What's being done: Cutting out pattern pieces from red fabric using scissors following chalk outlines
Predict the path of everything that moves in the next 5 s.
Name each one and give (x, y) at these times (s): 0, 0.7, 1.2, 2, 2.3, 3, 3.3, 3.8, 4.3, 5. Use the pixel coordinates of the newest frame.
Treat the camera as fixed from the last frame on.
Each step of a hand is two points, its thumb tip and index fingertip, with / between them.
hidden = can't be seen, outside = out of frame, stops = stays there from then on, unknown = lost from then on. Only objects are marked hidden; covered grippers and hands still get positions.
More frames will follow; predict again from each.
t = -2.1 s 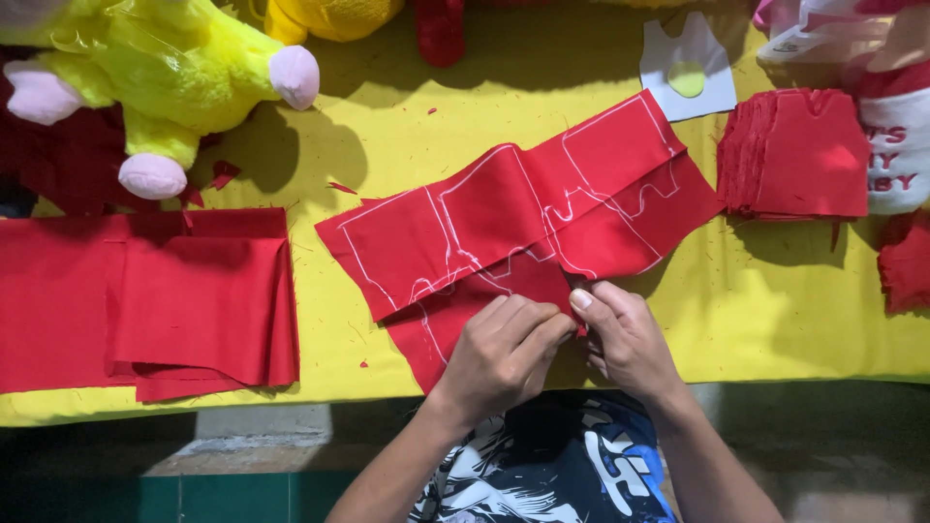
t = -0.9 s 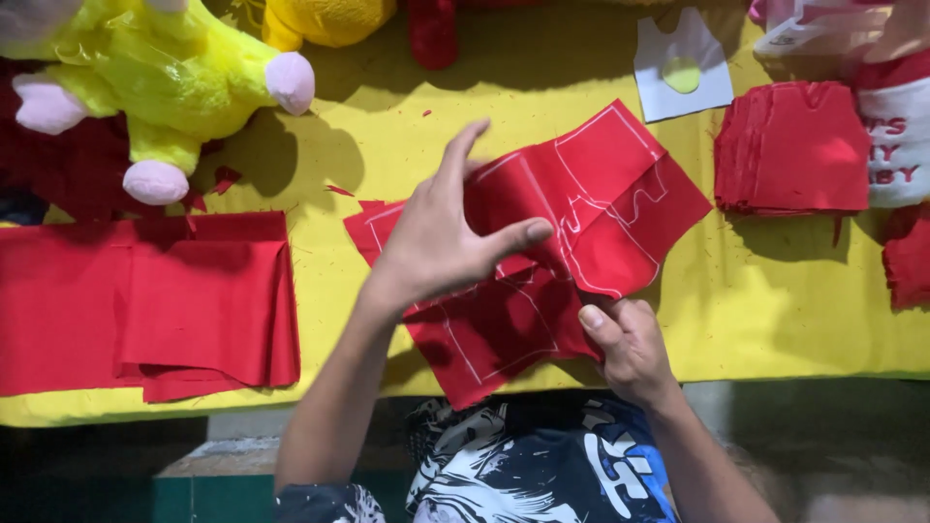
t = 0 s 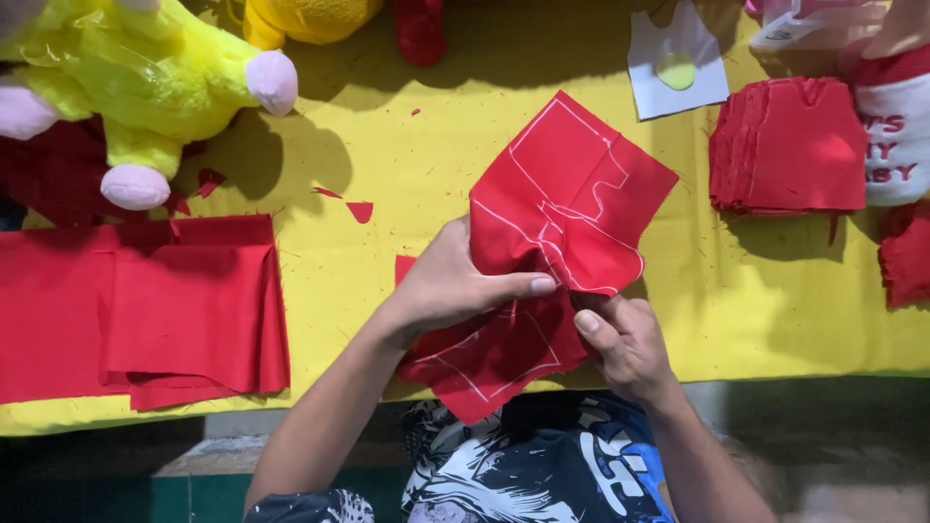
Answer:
red fabric with chalk outlines: (541, 254) (536, 253) (533, 257) (530, 259) (530, 262) (532, 264) (532, 268) (534, 271) (537, 273) (539, 277)
left hand: (559, 288)/(539, 236) (566, 281)/(535, 263) (573, 282)/(540, 265) (568, 294)/(533, 278) (568, 298)/(533, 283) (560, 312)/(537, 289) (564, 305)/(542, 279) (566, 310)/(547, 286) (568, 318)/(543, 292) (567, 327)/(545, 301)
right hand: (581, 306)/(584, 338) (580, 310)/(585, 341) (584, 310)/(589, 339) (591, 312)/(591, 341) (583, 307)/(581, 335) (571, 301)/(574, 330) (574, 299)/(575, 331) (576, 305)/(565, 308) (581, 304)/(578, 317) (578, 307)/(575, 306)

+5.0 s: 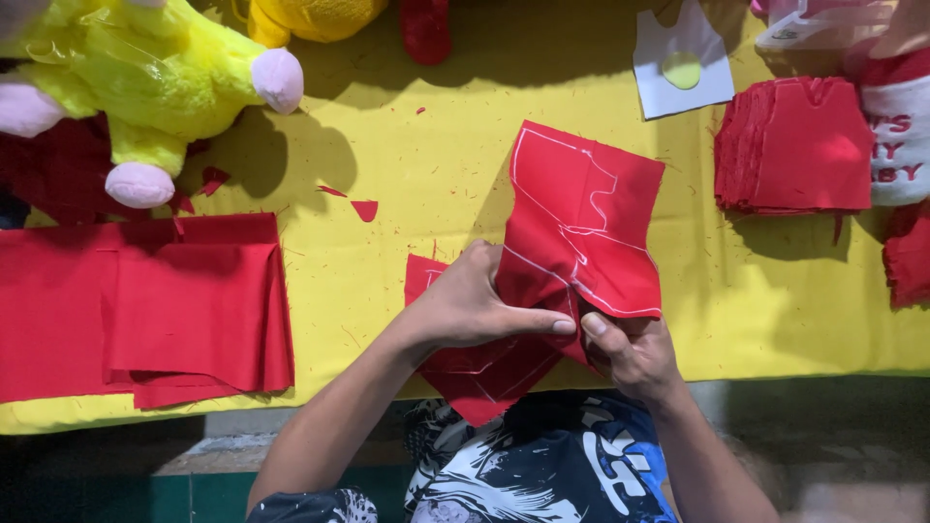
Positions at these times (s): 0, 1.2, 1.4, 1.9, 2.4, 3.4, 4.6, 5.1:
red fabric with chalk outlines: (548, 276) (550, 270) (548, 276) (548, 279) (545, 284) (543, 285) (536, 294) (536, 297)
left hand: (575, 326)/(553, 301) (546, 277)/(536, 195) (561, 297)/(567, 262) (569, 306)/(577, 266) (564, 313)/(576, 266) (567, 322)/(580, 257) (563, 341)/(580, 248) (561, 346)/(583, 255)
right hand: (584, 306)/(581, 305) (584, 313)/(576, 281) (584, 311)/(575, 303) (580, 308)/(578, 319) (579, 310)/(575, 325) (569, 304)/(556, 308) (573, 308)/(558, 299) (574, 307)/(559, 283)

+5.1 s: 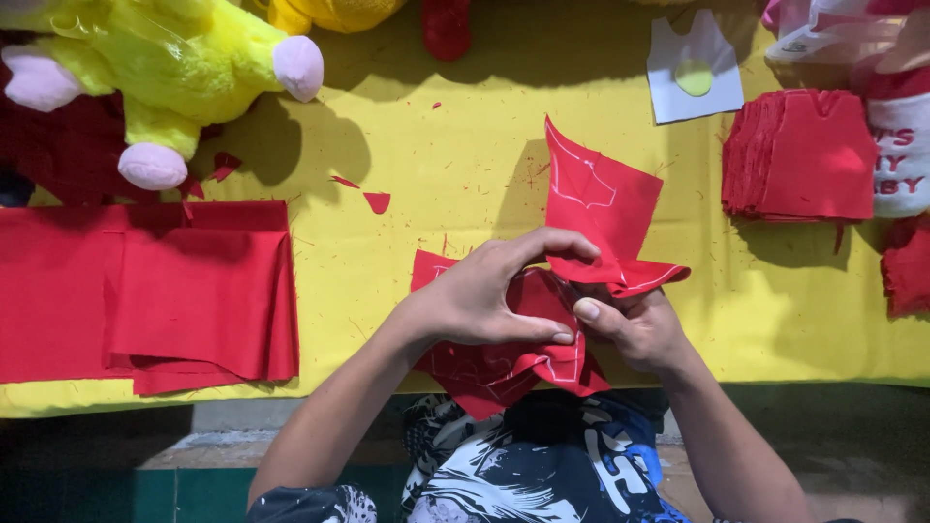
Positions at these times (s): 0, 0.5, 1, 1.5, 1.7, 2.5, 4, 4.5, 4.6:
red fabric with chalk outlines: (549, 291) (549, 294) (548, 296) (544, 301) (544, 300) (542, 296) (597, 168) (534, 218) (532, 217)
black thread snip scissors: hidden hidden (582, 302) (582, 303) (581, 302) (581, 298) (646, 148) (576, 213) (575, 212)
left hand: (573, 339)/(598, 250) (570, 345)/(603, 253) (570, 352)/(601, 248) (565, 352)/(599, 248) (568, 355)/(603, 252) (564, 345)/(595, 236) (619, 201)/(712, 43) (552, 257)/(606, 155) (552, 253)/(600, 155)
right hand: (582, 304)/(567, 280) (591, 310)/(584, 298) (589, 304)/(594, 311) (582, 292)/(595, 314) (581, 293)/(593, 314) (584, 298)/(589, 314) (658, 149)/(666, 195) (574, 213)/(574, 237) (569, 212)/(569, 238)

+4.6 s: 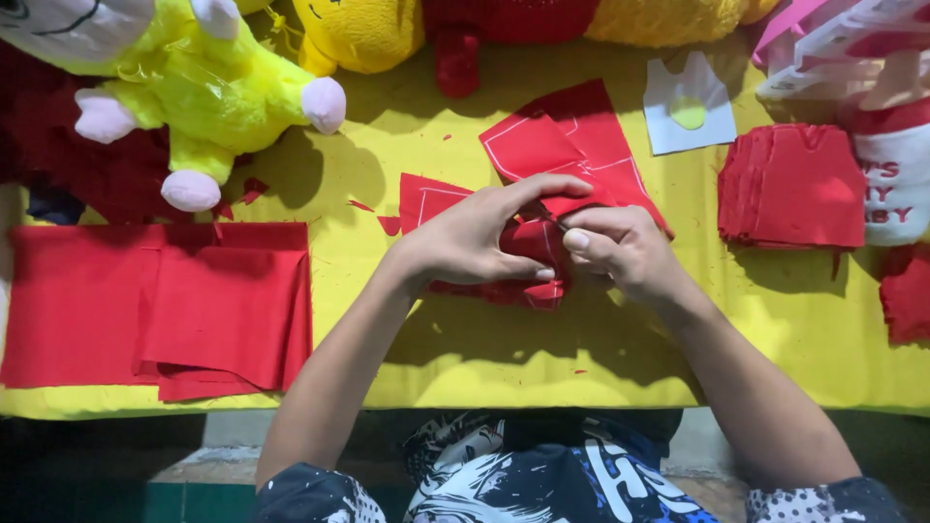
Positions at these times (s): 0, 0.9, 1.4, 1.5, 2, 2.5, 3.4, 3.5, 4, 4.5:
red fabric with chalk outlines: (530, 240) (519, 230) (511, 231) (511, 231) (446, 273) stops
smaller chalk-marked red fabric piece: hidden hidden (556, 143) (555, 143) (531, 130) (543, 180) (538, 213) (537, 208) (543, 241) (550, 227)
black thread snip scissors: (573, 235) (570, 234) (580, 229) (586, 231) (688, 160) (675, 159) (649, 167) (648, 167) (628, 201) (654, 163)
left hand: (551, 273)/(593, 184) (543, 269)/(574, 174) (539, 271)/(568, 174) (537, 268)/(561, 170) (519, 182)/(464, 183) (476, 167)/(471, 120) (490, 185)/(492, 114) (482, 174)/(494, 120) (512, 230)/(532, 202) (535, 187)/(539, 179)
right hand: (567, 235)/(568, 259) (573, 234)/(560, 258) (592, 234)/(561, 242) (596, 232)/(561, 240) (700, 166)/(648, 161) (635, 183)/(641, 170) (619, 189)/(613, 160) (616, 187)/(608, 161) (598, 220)/(585, 216) (658, 185)/(612, 184)

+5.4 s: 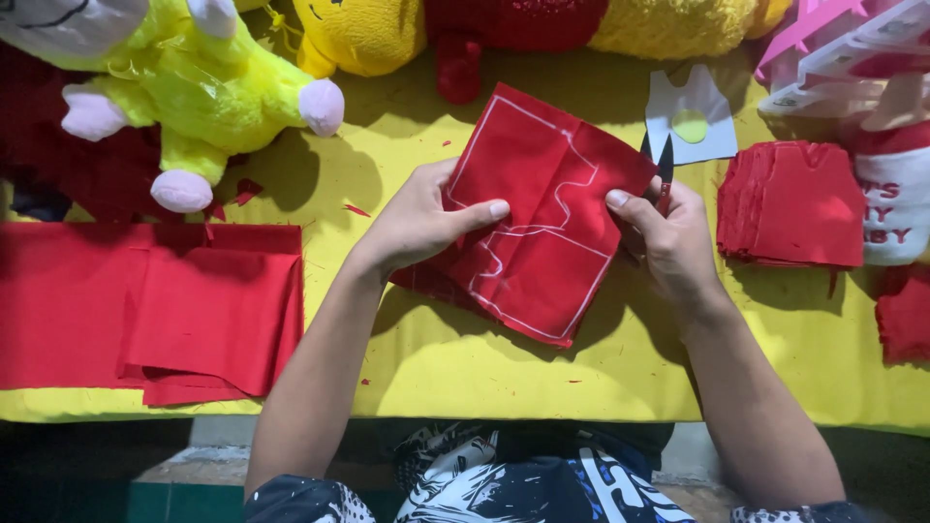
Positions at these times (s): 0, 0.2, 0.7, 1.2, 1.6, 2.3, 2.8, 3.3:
smaller chalk-marked red fabric piece: (541, 215) (549, 219) (553, 207) (549, 218) (540, 267) (538, 261) (545, 269) (533, 259)
black thread snip scissors: (658, 171) (665, 168) (676, 167) (665, 181) (638, 211) (639, 191) (638, 198) (638, 211)
left hand: (514, 207)/(511, 189) (516, 239)/(516, 213) (507, 213)/(513, 192) (508, 225)/(515, 208) (512, 226)/(508, 218) (518, 211)/(521, 189) (538, 223)/(530, 195) (529, 215)/(500, 225)
right hand: (608, 193)/(618, 205) (617, 191)/(630, 211) (620, 184)/(636, 209) (615, 200)/(624, 213) (603, 243)/(607, 251) (604, 221)/(613, 234) (598, 220)/(604, 226) (642, 191)/(636, 234)

